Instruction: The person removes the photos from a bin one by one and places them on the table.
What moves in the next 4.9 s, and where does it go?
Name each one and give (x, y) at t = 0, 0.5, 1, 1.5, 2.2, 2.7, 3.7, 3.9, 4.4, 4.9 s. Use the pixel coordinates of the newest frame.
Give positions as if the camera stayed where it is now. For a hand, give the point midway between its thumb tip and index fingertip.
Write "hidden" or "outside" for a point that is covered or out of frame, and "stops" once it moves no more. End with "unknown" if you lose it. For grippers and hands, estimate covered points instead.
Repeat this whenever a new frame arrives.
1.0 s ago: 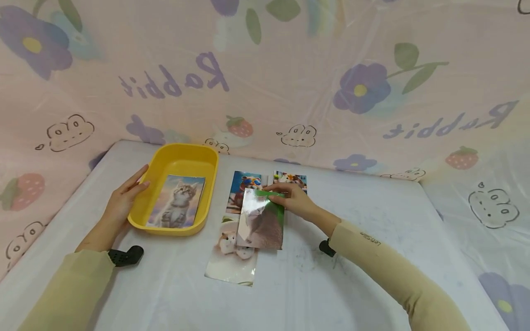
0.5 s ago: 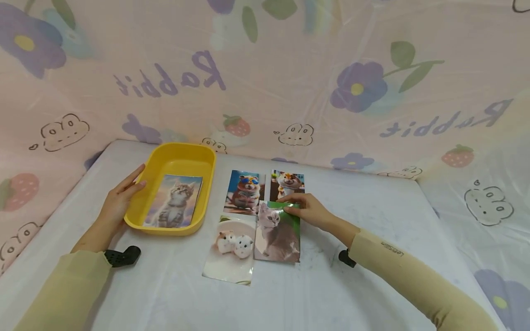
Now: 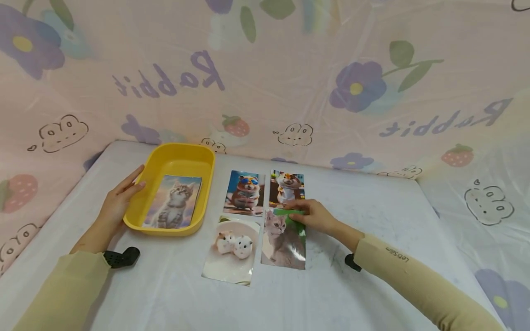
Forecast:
right hand: (289, 214) (288, 219) (287, 216) (267, 199) (213, 178) (187, 165) (180, 183) (180, 183) (176, 181) (174, 177)

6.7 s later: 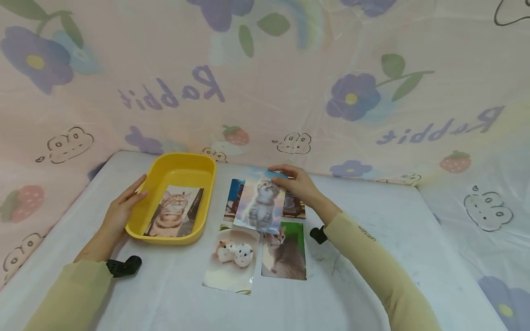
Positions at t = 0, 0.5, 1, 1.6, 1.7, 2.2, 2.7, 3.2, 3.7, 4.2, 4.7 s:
photo of kitten on pastel background: (262, 200) (300, 203) (322, 203) (327, 209) stops
right hand: (273, 175) (307, 178) (325, 179) (331, 186) (332, 186) (337, 186) (296, 180) (252, 182) (221, 178) (193, 177) (179, 187)

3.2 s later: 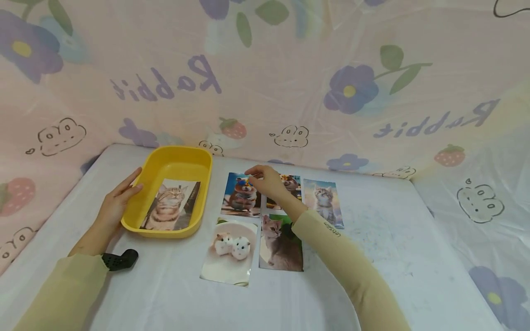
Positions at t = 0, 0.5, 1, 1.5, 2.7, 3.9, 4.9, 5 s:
photo of orange tabby cat: (171, 205) (171, 205) (171, 205) (171, 205) (169, 206) (168, 194) (245, 205) (256, 208)
right hand: (249, 176) (218, 172) (189, 171) (175, 181) (173, 182) (173, 170) (248, 176) (259, 180)

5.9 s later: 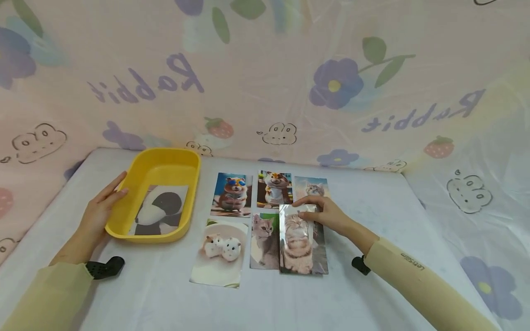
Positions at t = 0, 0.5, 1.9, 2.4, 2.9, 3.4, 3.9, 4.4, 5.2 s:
photo of orange tabby cat: (302, 239) (321, 259) stops
right hand: (299, 211) (314, 228) (296, 221) (262, 207) (226, 198) (188, 191) (162, 189) (158, 189) (155, 192)

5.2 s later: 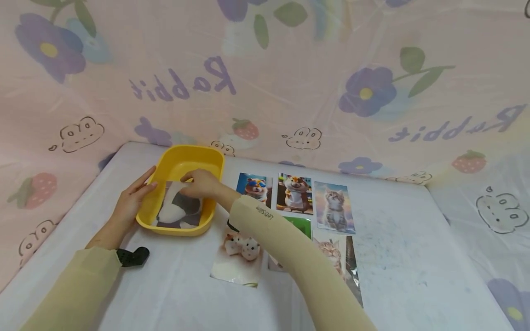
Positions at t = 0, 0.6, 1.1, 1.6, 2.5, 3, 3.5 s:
photo of black-and-white panda: (181, 205) (179, 201) (187, 187) (228, 184) (297, 193) (335, 206) (358, 215)
right hand: (181, 187) (186, 179) (206, 162) (242, 157) (310, 167) (344, 181) (362, 188)

